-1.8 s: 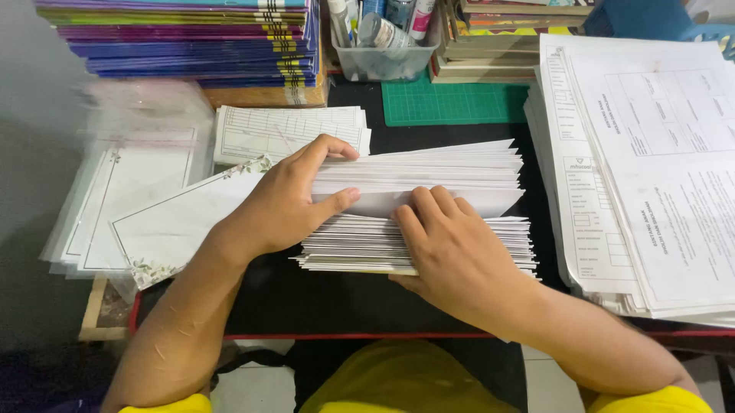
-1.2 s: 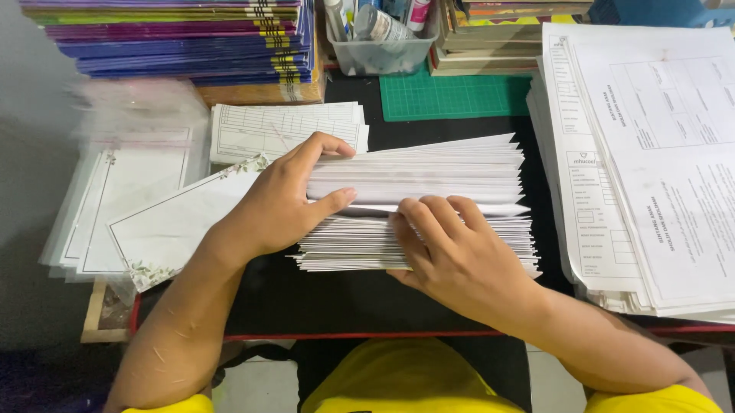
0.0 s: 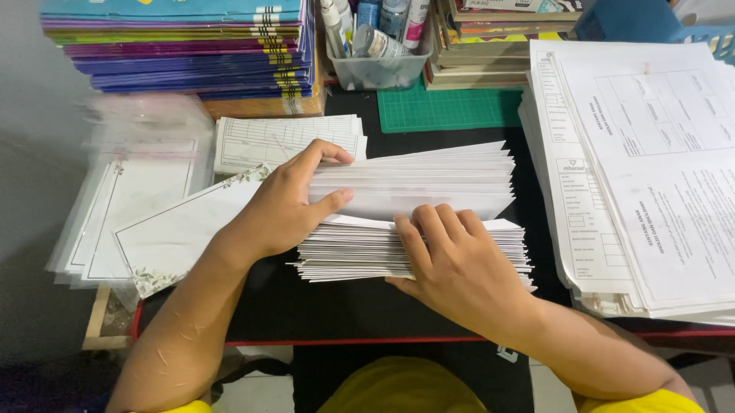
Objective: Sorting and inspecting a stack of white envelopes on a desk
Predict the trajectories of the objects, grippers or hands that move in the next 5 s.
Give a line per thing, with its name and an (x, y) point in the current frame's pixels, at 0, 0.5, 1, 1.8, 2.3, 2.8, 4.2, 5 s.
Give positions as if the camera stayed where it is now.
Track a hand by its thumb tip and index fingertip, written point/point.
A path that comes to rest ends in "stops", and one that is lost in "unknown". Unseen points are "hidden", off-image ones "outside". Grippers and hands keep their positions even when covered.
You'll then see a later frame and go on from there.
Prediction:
left hand: (347, 195)/(348, 165) (350, 211)/(349, 164) (347, 189)/(347, 164) (352, 202)/(349, 163) (353, 201)/(350, 163) (350, 195)/(347, 161) (346, 189)/(346, 160) (344, 192)/(344, 162)
right hand: (382, 276)/(405, 218) (383, 275)/(407, 226) (383, 275)/(414, 230) (384, 274)/(411, 226) (384, 273)/(406, 225) (382, 271)/(407, 229) (384, 278)/(400, 190) (380, 277)/(409, 218)

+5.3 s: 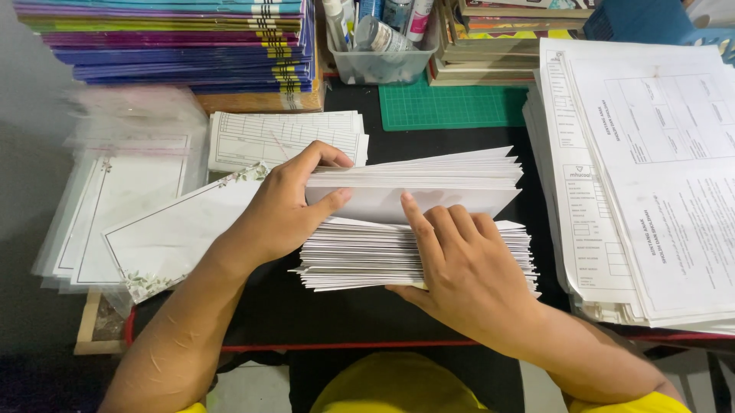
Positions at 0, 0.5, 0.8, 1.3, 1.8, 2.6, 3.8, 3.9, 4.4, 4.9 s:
left hand: (345, 194)/(349, 169) (351, 206)/(348, 169) (354, 220)/(349, 166) (344, 182)/(347, 168) (345, 210)/(346, 167) (346, 200)/(347, 166) (348, 208)/(347, 168) (347, 192)/(348, 168) (345, 197)/(347, 172) (339, 187)/(347, 173)
right hand: (389, 287)/(406, 196) (387, 288)/(405, 194) (380, 282)/(407, 209) (383, 286)/(413, 230) (380, 284)/(413, 228) (384, 287)/(407, 199) (379, 284)/(410, 224) (382, 282)/(411, 226) (386, 289)/(409, 199) (381, 282)/(415, 223)

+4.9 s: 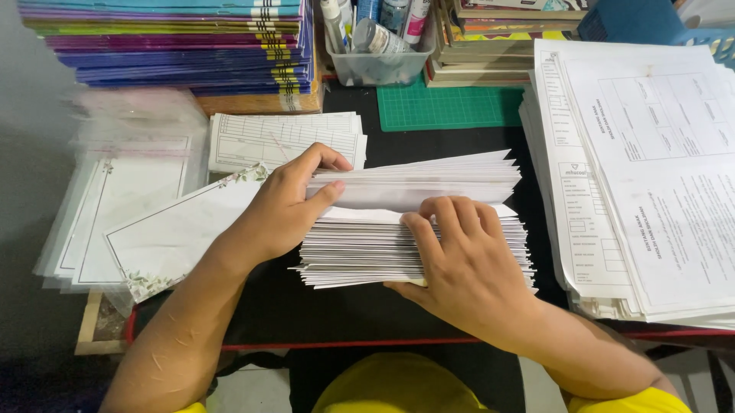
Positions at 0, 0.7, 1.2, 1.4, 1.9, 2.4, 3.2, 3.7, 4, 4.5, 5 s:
left hand: (338, 187)/(346, 173) (343, 194)/(341, 165) (342, 192)/(342, 169) (341, 191)/(343, 168) (339, 198)/(343, 168) (342, 195)/(344, 169) (342, 199)/(344, 168) (341, 201)/(345, 169) (343, 192)/(345, 170) (341, 189)/(347, 170) (338, 195)/(346, 170)
right hand: (380, 280)/(413, 221) (386, 284)/(407, 193) (385, 281)/(402, 197) (385, 281)/(400, 197) (384, 282)/(408, 207) (382, 283)/(407, 202) (387, 285)/(406, 196) (384, 283)/(401, 198) (385, 280)/(406, 216) (382, 283)/(407, 215) (386, 284)/(405, 210)

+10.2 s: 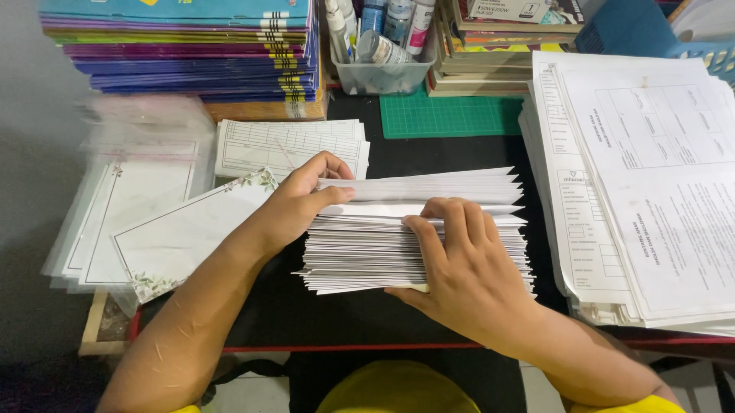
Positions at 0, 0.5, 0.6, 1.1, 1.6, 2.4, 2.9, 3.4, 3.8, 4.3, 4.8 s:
left hand: (349, 191)/(349, 184) (346, 203)/(346, 174) (349, 212)/(348, 175) (351, 192)/(350, 181) (354, 201)/(351, 182) (351, 205)/(352, 183) (348, 199)/(352, 183) (351, 192)/(352, 185) (348, 201)/(352, 184) (349, 192)/(351, 185) (347, 189)/(351, 183)
right hand: (384, 290)/(414, 221) (387, 291)/(409, 200) (386, 290)/(409, 201) (386, 288)/(410, 218) (387, 290)/(409, 207) (386, 289)/(408, 204) (384, 290)/(409, 210) (388, 291)/(410, 212) (385, 287)/(411, 208) (385, 290)/(413, 212) (379, 291)/(411, 217)

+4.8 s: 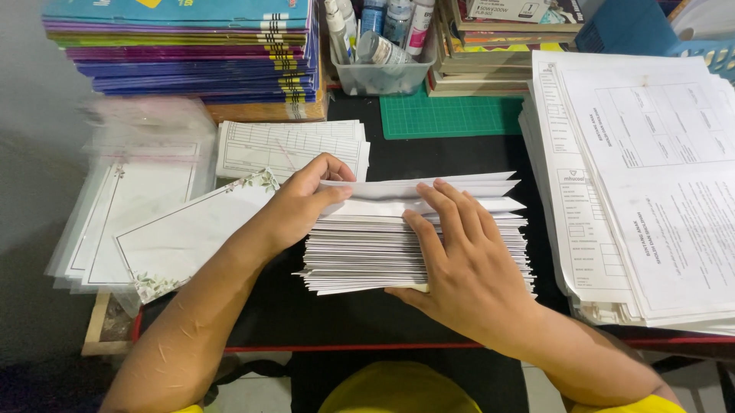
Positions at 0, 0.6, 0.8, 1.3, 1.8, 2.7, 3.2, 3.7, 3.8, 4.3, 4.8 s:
stack of white envelopes: (416, 233) (416, 231) (417, 234) (416, 237) (416, 242) (414, 242) (413, 238) (416, 207) (421, 211) (418, 242) (417, 240)
left hand: (347, 189)/(351, 183) (347, 187)/(349, 184) (347, 181)/(349, 186) (351, 185)/(351, 188) (353, 193)/(366, 198) (345, 283)/(363, 182) (344, 256)/(354, 188) (356, 200)/(332, 134) (363, 196)/(331, 145) (364, 236)/(333, 194) (410, 239)/(383, 176)
right hand: (379, 290)/(410, 216) (386, 290)/(413, 217) (382, 288)/(415, 223) (380, 289)/(411, 216) (386, 289)/(410, 218) (393, 277)/(404, 194) (460, 275)/(514, 175) (480, 206)/(509, 177) (495, 197)/(502, 175) (476, 238)/(495, 202) (508, 210)/(493, 194)

